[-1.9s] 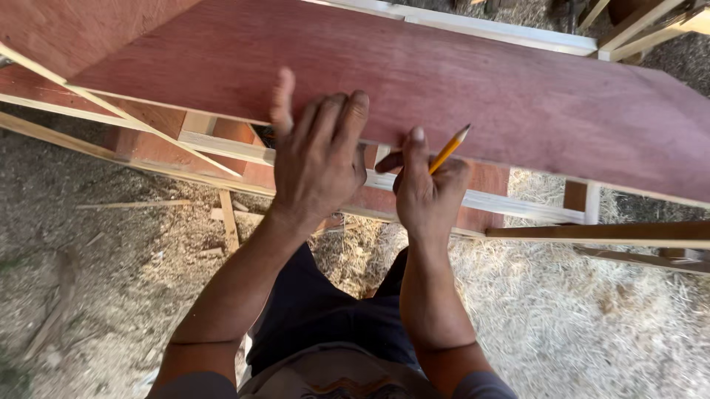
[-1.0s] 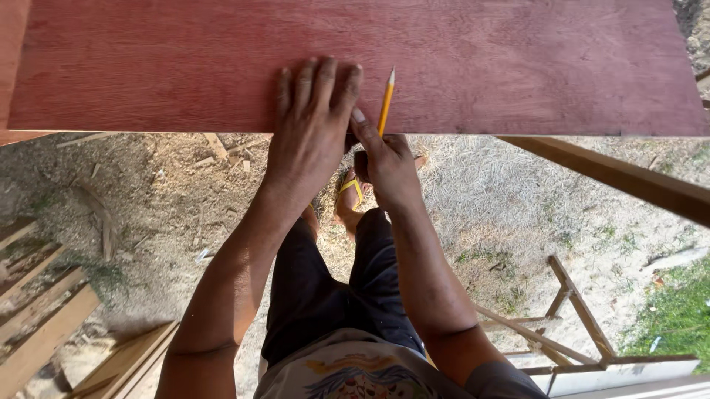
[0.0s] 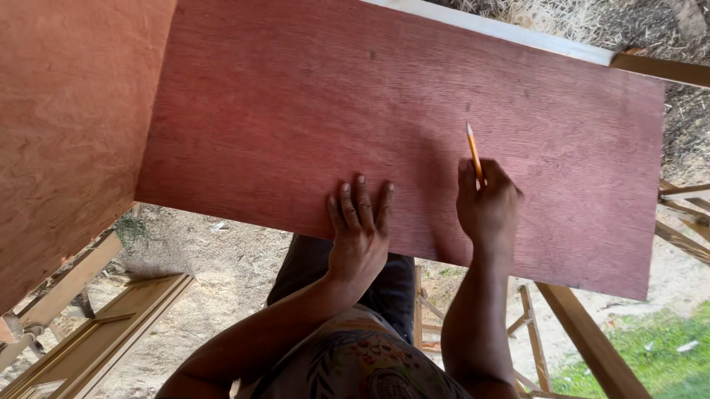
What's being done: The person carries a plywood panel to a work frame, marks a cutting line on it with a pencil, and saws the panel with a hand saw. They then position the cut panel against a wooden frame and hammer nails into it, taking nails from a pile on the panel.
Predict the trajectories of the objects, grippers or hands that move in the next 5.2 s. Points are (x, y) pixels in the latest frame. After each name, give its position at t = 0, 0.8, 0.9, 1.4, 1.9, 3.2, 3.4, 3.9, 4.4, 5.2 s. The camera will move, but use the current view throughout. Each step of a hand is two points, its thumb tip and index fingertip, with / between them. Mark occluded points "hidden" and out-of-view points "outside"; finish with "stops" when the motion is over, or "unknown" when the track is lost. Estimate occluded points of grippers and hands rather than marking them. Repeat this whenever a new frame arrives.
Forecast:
reddish plywood panel: (394, 144) (385, 150) (383, 152) (379, 144) (384, 145) (387, 137) (380, 134) (373, 134) (378, 127) (387, 147)
yellow pencil: (475, 156) (410, 80) (441, 66) (581, 67) (567, 78) (578, 79) (529, 101) hidden hidden (637, 76)
left hand: (381, 220)/(385, 182) (369, 227)/(368, 186) (367, 224)/(367, 183) (350, 227)/(353, 182) (350, 222)/(364, 177) (348, 205)/(373, 163) (348, 206)/(372, 162) (502, 217)/(500, 194) (504, 208)/(496, 188) (500, 231)/(497, 201)
right hand: (466, 161)/(469, 169) (412, 95)/(417, 76) (443, 87)/(438, 95) (559, 72)/(555, 88) (555, 67)/(563, 72) (595, 69)/(583, 57) (543, 89)/(532, 86) (544, 84)/(535, 85) (596, 56)/(596, 70) (567, 58)/(566, 76)

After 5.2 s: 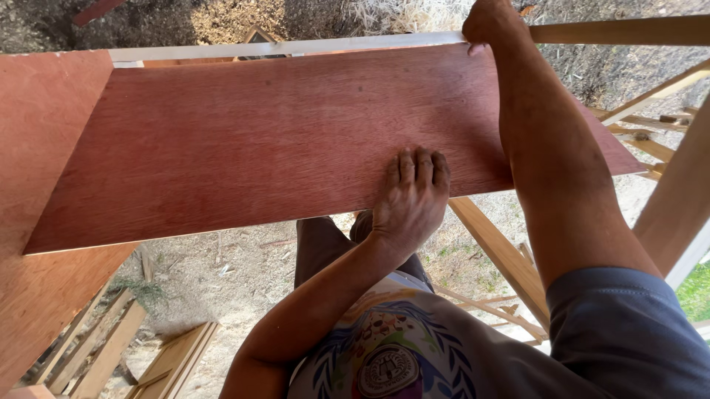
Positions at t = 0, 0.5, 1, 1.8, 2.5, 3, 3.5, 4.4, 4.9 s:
reddish plywood panel: (322, 135) (322, 136) (326, 137) (326, 135) (319, 134) (318, 137) (284, 128) (282, 141) (294, 154)
yellow pencil: (524, 10) (523, 11) hidden hidden (445, 46) (396, 116) (388, 112) (288, 219) (304, 235)
left hand: (440, 176)/(429, 151) (440, 177)/(430, 152) (438, 180)/(429, 155) (437, 181)/(429, 155) (427, 188)/(419, 160) (420, 208)/(422, 176) (421, 213)/(422, 184) (361, 266)/(368, 255) (208, 220)/(251, 207)
right hand: (462, 15)/(468, 30) (463, 18)/(469, 34) (463, 19)/(467, 38) (460, 17)/(464, 39) (458, 17)/(459, 43) (387, 131)/(400, 128) (371, 132)/(379, 118) (300, 217)/(273, 190) (313, 217)/(284, 205)

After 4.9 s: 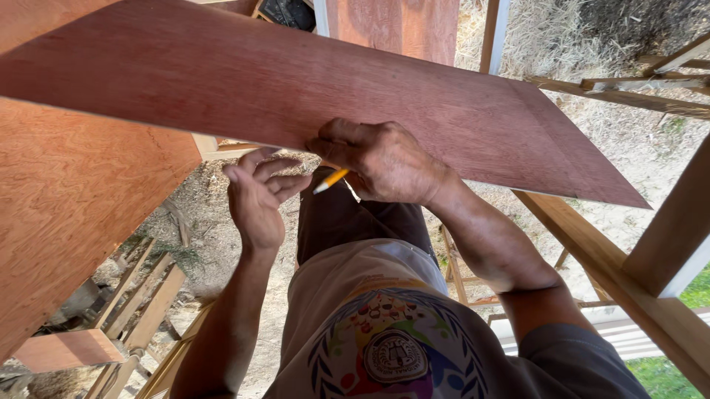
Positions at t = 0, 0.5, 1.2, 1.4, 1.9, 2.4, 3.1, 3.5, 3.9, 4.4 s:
reddish plywood panel: (322, 94) (265, 84) (239, 87) (258, 74) (245, 64) (310, 59) (307, 36) (306, 45) stops
yellow pencil: (332, 180) (329, 204) (354, 157) (346, 146) (411, 139) (477, 131) (477, 131) (469, 141) (476, 140) (473, 147)
left hand: (238, 160)/(279, 152) (245, 159)/(248, 145) (289, 178)/(296, 179) (311, 183)/(315, 195) outside outside outside outside outside outside
right hand: (341, 162)/(311, 147) (344, 193)/(308, 148) (362, 147)/(347, 120) (351, 146)/(341, 116) (404, 112)/(434, 103) (480, 105)/(491, 123) (480, 104)/(479, 126) (473, 115)/(492, 126) (479, 113)/(477, 122) (482, 114)/(495, 123)

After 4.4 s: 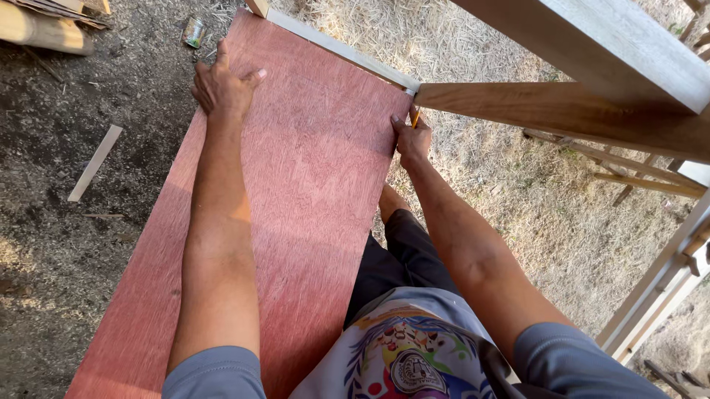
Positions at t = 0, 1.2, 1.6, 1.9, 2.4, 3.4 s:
yellow pencil: (416, 117) (409, 116) (397, 108) (338, 60) (278, 20) (282, 23)
right hand: (386, 100)/(407, 83) (385, 103)/(395, 104) (383, 97)/(394, 102) (345, 29)/(333, 64) outside outside

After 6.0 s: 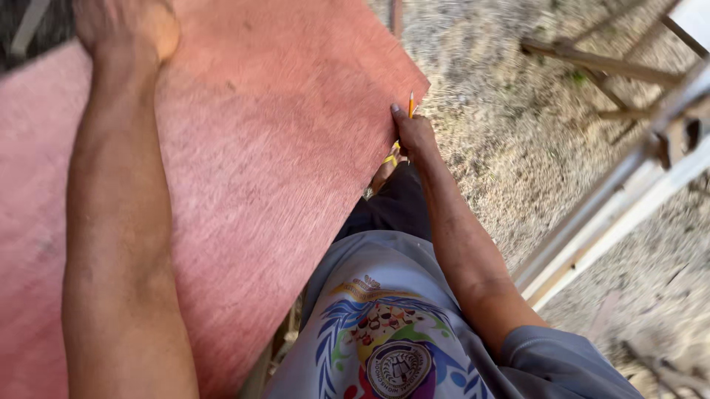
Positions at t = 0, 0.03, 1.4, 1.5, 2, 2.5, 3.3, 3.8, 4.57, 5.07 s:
reddish plywood panel: (200, 155) (207, 149) outside outside outside outside outside outside outside outside
yellow pencil: (412, 106) (419, 109) hidden hidden hidden hidden outside outside hidden hidden
hand saw with wooden handle: hidden hidden (685, 142) (680, 133) outside hidden hidden hidden outside outside
right hand: (391, 99)/(397, 129) (400, 102)/(406, 131) (667, 156)/(685, 158) (655, 131)/(688, 134) outside outside outside outside (708, 231)/(697, 240) outside

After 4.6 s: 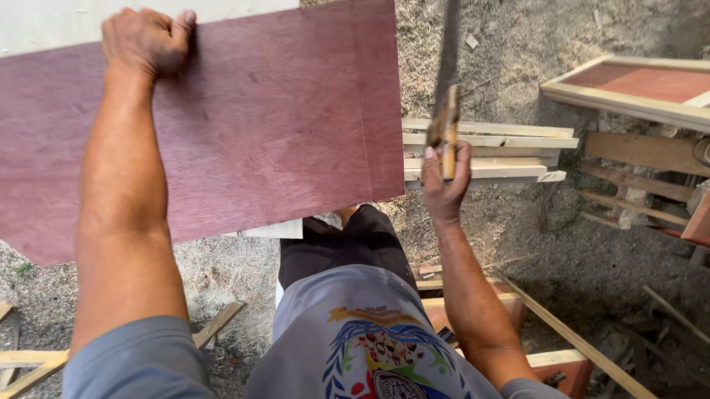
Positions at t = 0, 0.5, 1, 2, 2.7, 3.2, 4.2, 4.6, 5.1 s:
reddish plywood panel: (189, 127) (165, 73) (174, 74) (172, 75) (178, 83) stops
hand saw with wooden handle: (446, 94) (372, 59) (337, 33) (329, 37) (325, 38) (326, 33) (329, 69) (328, 39) (327, 49)
left hand: (193, 9)/(173, 37) outside outside outside outside/(310, 6) outside/(312, 5) stops
right hand: (430, 150)/(441, 153) (362, 123)/(368, 129) (344, 88)/(355, 68) (335, 85)/(344, 67) (330, 89)/(340, 67) (331, 87)/(340, 66) (331, 116)/(345, 95) (330, 90)/(341, 69) (327, 98)/(341, 76)

